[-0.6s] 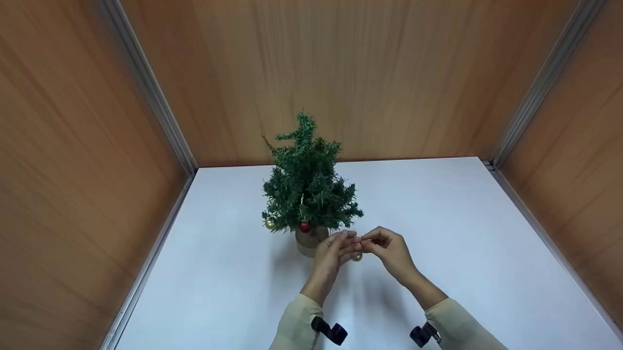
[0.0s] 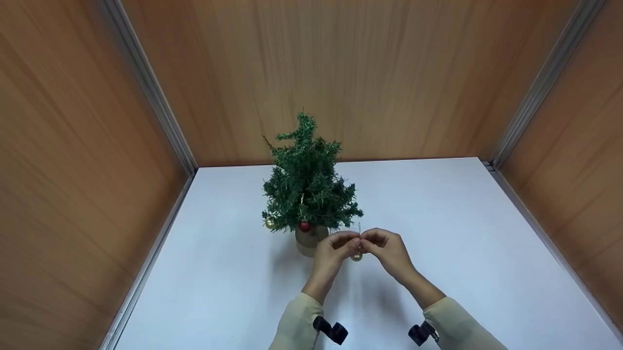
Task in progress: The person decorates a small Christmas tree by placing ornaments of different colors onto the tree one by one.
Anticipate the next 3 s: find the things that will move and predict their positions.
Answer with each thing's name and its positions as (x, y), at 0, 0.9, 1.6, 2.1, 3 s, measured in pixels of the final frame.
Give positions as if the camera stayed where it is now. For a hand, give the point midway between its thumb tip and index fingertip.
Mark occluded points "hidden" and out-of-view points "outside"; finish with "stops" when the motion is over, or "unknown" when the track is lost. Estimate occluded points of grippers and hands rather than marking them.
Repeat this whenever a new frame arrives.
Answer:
small gold ball ornament: (357, 256) (356, 250) (350, 239) (349, 237) (352, 242)
left hand: (355, 237) (347, 234) (338, 224) stops
right hand: (354, 240) (352, 235) (346, 222) stops

